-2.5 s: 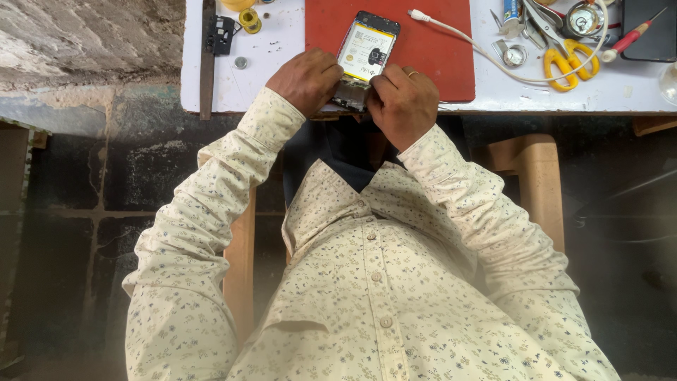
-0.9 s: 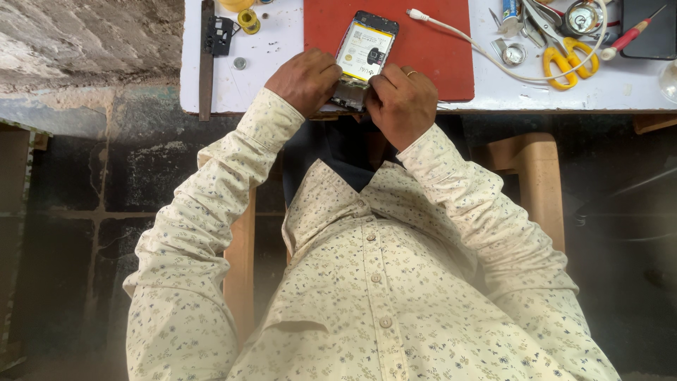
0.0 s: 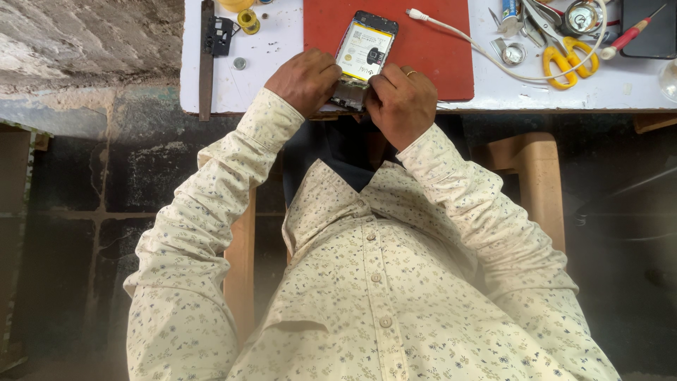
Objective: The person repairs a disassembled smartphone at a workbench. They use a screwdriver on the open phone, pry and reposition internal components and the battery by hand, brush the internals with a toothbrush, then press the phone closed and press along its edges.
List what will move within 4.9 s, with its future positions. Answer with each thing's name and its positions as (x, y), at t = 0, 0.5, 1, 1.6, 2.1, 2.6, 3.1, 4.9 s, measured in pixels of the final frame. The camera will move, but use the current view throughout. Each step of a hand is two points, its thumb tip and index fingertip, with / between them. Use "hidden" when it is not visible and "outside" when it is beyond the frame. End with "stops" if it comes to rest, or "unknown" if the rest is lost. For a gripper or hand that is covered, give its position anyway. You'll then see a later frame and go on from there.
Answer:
left hand: (333, 81)/(332, 75) (333, 82)/(332, 76) (330, 84)/(331, 75) (331, 90)/(330, 74) (336, 101)/(332, 76) (349, 116)/(331, 71) (345, 118)/(346, 96) (362, 103)/(306, 59)
right hand: (372, 90)/(377, 90) (372, 90)/(377, 90) (371, 92)/(375, 89) (409, 92)/(412, 88) (421, 98)/(424, 94) (420, 100)/(425, 95) (428, 104)/(433, 98) unknown

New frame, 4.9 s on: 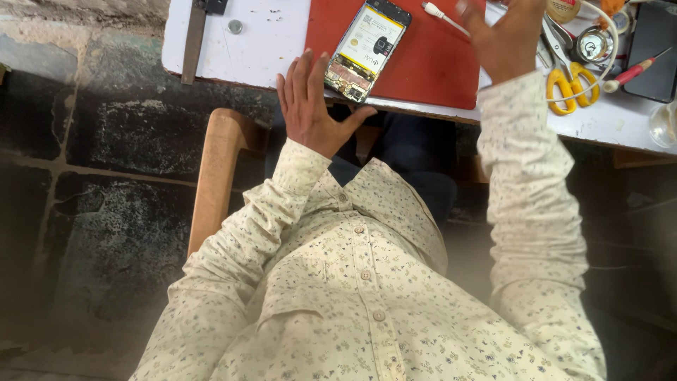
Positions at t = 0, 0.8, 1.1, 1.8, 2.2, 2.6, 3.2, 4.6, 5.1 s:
open smartphone with exposed battery: (367, 49) (371, 42) (389, 44) (368, 158) (369, 167) (369, 170) stops
phone circuit board with copper foil: (347, 80) (338, 46) (375, 25) (372, 128) (374, 138) (373, 141) (371, 142) stops
left hand: (371, 110)/(324, 58) (342, 83)/(323, 15) (360, 88)/(335, 15) (359, 150)/(367, 123) (361, 160)/(370, 133) (355, 158)/(369, 133) (352, 160)/(368, 141) (359, 158)/(361, 148) (367, 159)/(361, 149)

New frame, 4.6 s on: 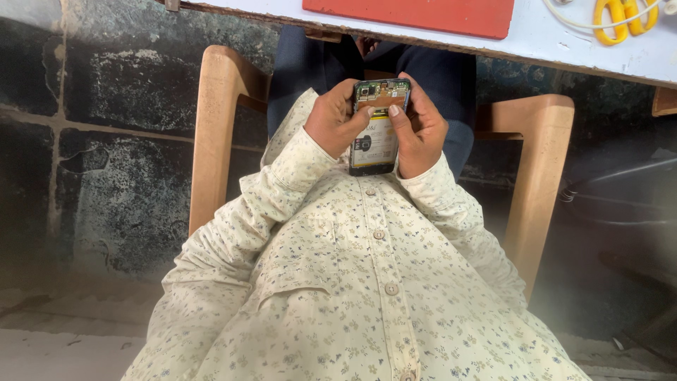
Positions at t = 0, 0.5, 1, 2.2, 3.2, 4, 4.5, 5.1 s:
open smartphone with exposed battery: (378, 127) (377, 128) (376, 129) (371, 128) (364, 116) (372, 117) (379, 114) (417, 85)
phone circuit board with copper foil: (382, 94) (381, 97) (380, 97) (370, 96) (364, 87) (373, 93) (383, 84) (410, 35)
left hand: (371, 110)/(373, 99) (380, 111)/(373, 100) (378, 112)/(370, 101) (380, 117)/(380, 100) (372, 111)/(374, 94) (386, 113)/(386, 95) (369, 106)/(373, 97) (376, 95)/(378, 22)
right hand: (393, 108)/(402, 77) (393, 109)/(404, 77) (391, 110)/(402, 79) (401, 119)/(394, 82) (365, 134)/(363, 112) (371, 137)/(371, 112) (379, 135)/(381, 107) (422, 102)/(414, 59)

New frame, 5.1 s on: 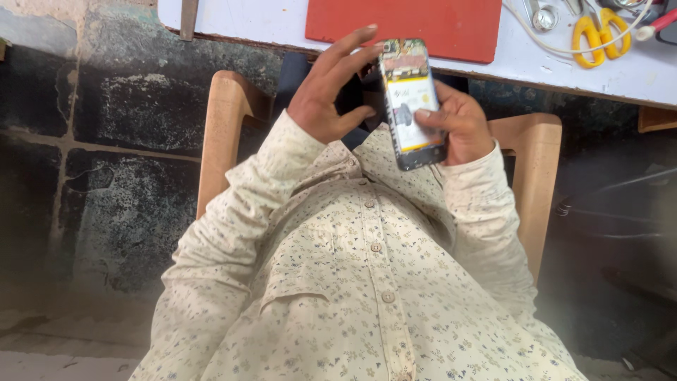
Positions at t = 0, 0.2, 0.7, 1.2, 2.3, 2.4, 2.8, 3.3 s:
open smartphone with exposed battery: (410, 104) (411, 75) (415, 18) (404, 4) outside outside outside outside
phone circuit board with copper foil: (403, 57) (401, 27) outside outside outside outside outside outside
white charging cable: (557, 51) (557, 51) (557, 51) (557, 51) (553, 54) (556, 56) (543, 57) (543, 57)
left hand: (372, 113)/(373, 46) (375, 58)/(389, 30) (367, 0)/outside (420, 48)/(430, 12) (426, 12)/outside (426, 12)/outside (412, 6)/outside (401, 0)/outside
right hand: (416, 119)/(408, 79) (420, 86)/(406, 55) (451, 10)/(426, 6) outside outside outside (667, 25)/outside (616, 71)/(626, 64)

